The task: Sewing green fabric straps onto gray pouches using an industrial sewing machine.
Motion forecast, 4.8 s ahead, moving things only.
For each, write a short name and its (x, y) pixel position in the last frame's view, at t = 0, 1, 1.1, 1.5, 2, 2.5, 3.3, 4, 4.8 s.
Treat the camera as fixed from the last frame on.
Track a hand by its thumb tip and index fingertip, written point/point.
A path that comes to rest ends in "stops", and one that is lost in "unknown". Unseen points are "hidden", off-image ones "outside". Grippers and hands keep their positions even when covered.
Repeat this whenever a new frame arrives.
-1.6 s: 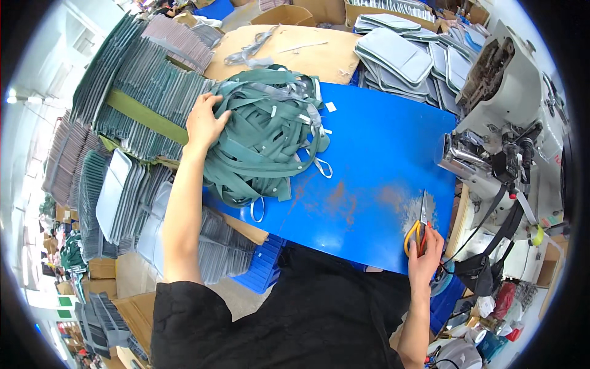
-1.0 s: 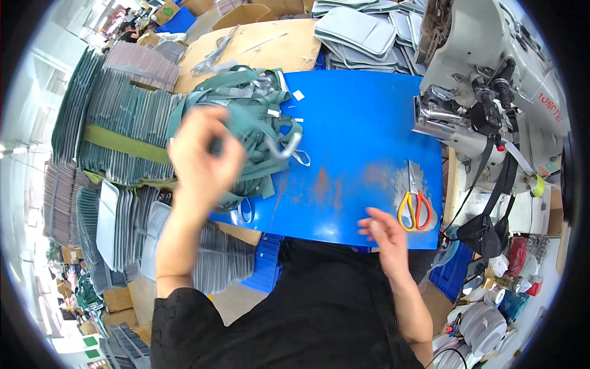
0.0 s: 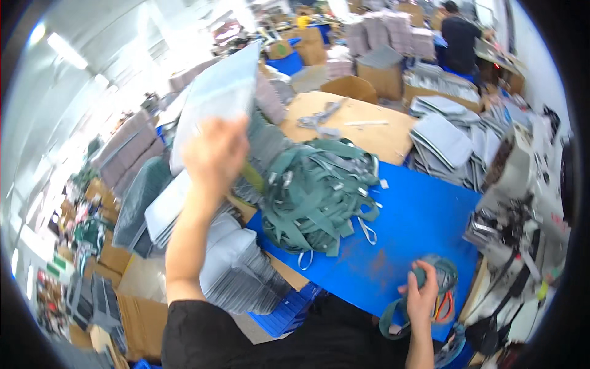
green fabric strap loop: (426, 281) (428, 268) (427, 266) (424, 267) (419, 275) (417, 277) (447, 237) (447, 257) (446, 281)
gray pouch panel with mesh pocket and green back: (219, 101) (405, 295) (409, 291) (405, 290) (411, 285) (410, 287) (415, 261) (425, 250) (443, 224)
left hand: (240, 141)/(244, 128) (408, 252)/(409, 244) (408, 251)/(408, 241) (409, 249)/(407, 241) (399, 255)/(397, 249) (395, 257)/(390, 255) (447, 210)/(443, 205) (455, 195)/(464, 178) (410, 246)/(445, 252)
right hand: (411, 274)/(422, 256) (424, 298)/(430, 296) (426, 297)/(431, 295) (424, 299)/(430, 297) (423, 304)/(433, 304) (422, 303)/(431, 303) (441, 265)/(436, 262) (465, 238)/(460, 234) (451, 265)/(453, 252)

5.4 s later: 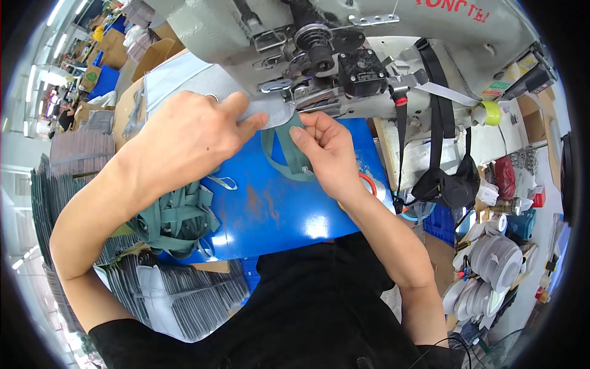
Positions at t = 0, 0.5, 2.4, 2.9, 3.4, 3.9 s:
green fabric strap loop: (288, 157) (296, 152) (305, 168) (305, 168) (295, 228) (273, 181)
gray pouch panel with mesh pocket and green back: (207, 90) (217, 119) (238, 134) (280, 174) (252, 158) (250, 115)
left hand: (225, 137)/(260, 115) (260, 149)/(267, 124) (278, 145)/(276, 124) (285, 244)/(294, 219) (234, 224)/(281, 200) (224, 149)/(256, 126)
right hand: (292, 131)/(288, 123) (292, 130)/(288, 122) (291, 133)/(287, 121) (304, 187)/(298, 161) (312, 201)/(306, 172) (295, 147)/(288, 128)

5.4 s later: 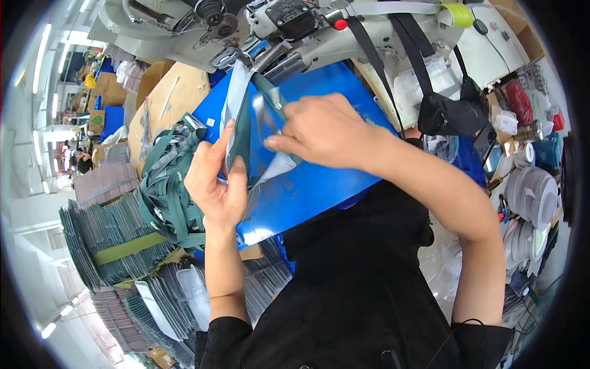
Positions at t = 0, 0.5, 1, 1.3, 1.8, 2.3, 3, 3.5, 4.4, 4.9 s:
green fabric strap loop: (254, 115) (280, 112) (273, 121) (278, 121) (298, 128) (275, 110) (255, 108) (259, 102) (265, 83) (272, 92)
gray pouch panel with mesh pocket and green back: (235, 106) (236, 114) (238, 113) (239, 113) (236, 121) (225, 95) (222, 103) (213, 138) (237, 130) (272, 132)
left hand: (235, 162)/(228, 126) (261, 156)/(268, 130) (260, 155)/(259, 130) (257, 154)/(257, 129) (274, 161)/(290, 131) (249, 122)/(262, 91) (220, 118)/(241, 88) (228, 112)/(242, 82) (255, 110)/(253, 86) (257, 101)/(254, 86)
right hand: (282, 150)/(306, 142) (286, 133)/(279, 91) (286, 125)/(277, 95) (279, 119)/(284, 89) (299, 144)/(294, 134) (272, 110)/(267, 102) (259, 96)/(262, 91) (262, 90)/(265, 89) (267, 89)/(266, 89) (285, 118)/(280, 98)

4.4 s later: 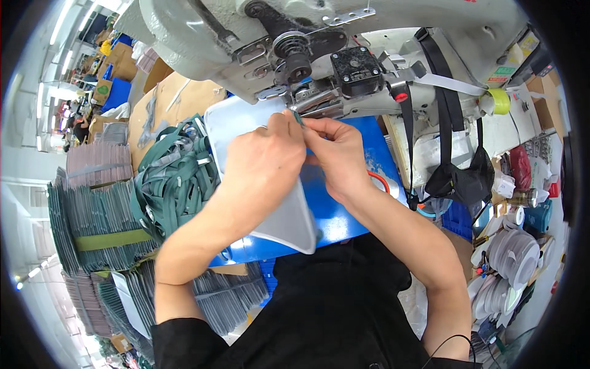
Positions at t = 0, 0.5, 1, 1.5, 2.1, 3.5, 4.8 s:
scissors with red and yellow handles: (378, 182) (378, 182) (378, 182) (378, 182) (378, 182) (378, 182) (312, 185)
gray pouch panel with mesh pocket and green back: (258, 161) (294, 171) (285, 189) (273, 172) (257, 175) (241, 112) (209, 175)
left hand: (282, 146)/(285, 121) (285, 135)/(285, 119) (293, 151)/(299, 126) (225, 180)/(206, 158) (202, 186)/(193, 155) (194, 118)/(191, 102) (181, 202)/(173, 189)
right hand: (298, 127)/(295, 123) (309, 161)/(308, 138) (308, 149)/(295, 133) (312, 125)/(299, 123) (330, 157)/(328, 163) unknown

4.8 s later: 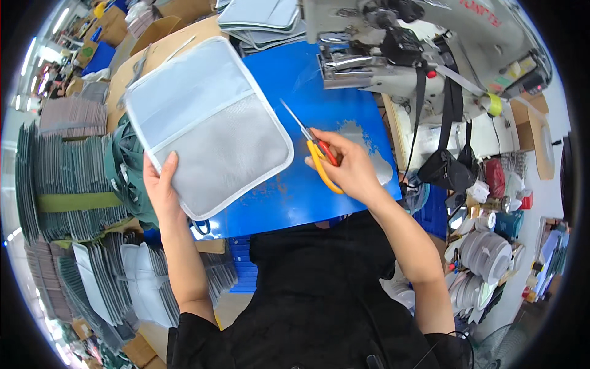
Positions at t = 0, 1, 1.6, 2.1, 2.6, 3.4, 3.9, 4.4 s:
scissors with red and yellow handles: (318, 152) (369, 157) stops
green fabric strap loop: hidden (274, 161) (271, 154) (268, 161) (268, 173) (272, 172) (267, 174) (289, 201)
gray pouch panel with mesh pocket and green back: (208, 127) (289, 210) (289, 205) (286, 210) (256, 192) hidden hidden (279, 194)
plain gray pouch panel: (92, 281) (92, 281) (92, 281) (87, 271) (275, 261) (292, 230) (282, 208) (288, 228)
left hand: (171, 153)/(162, 139) (287, 198)/(271, 194) (163, 286)/(146, 280) (102, 298)/(94, 295) (256, 286)/(248, 255) (245, 183)/(243, 190) (233, 185)/(233, 180) (241, 219)/(235, 216)
right hand: (308, 167)/(314, 132) (303, 162)/(313, 160) (306, 153)/(316, 151) (305, 151)/(312, 142) (286, 201)/(278, 199) (302, 186)/(308, 185) (307, 180)/(309, 177) (335, 204)/(344, 194)

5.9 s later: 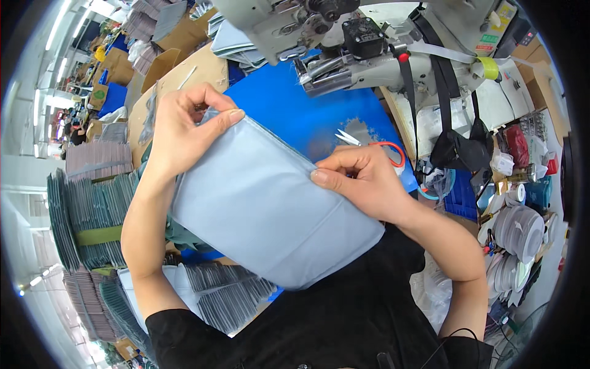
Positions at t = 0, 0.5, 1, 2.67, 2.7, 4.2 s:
green fabric strap loop: hidden hidden hidden (322, 114) (323, 116) (301, 129)
plain gray pouch panel: (272, 203) (269, 152) (275, 139) (276, 99) (275, 98) (254, 102)
left hand: (239, 115)/(230, 115) (266, 61)/(268, 47) (264, 49)/(267, 34) (309, 135)/(314, 129) (312, 136)/(317, 130) (258, 89)/(270, 82)
right hand: (314, 180)/(313, 178) (312, 116)/(307, 121) (313, 95)/(308, 99) (320, 131)/(316, 129) (321, 131)/(317, 130) (305, 92)/(305, 93)

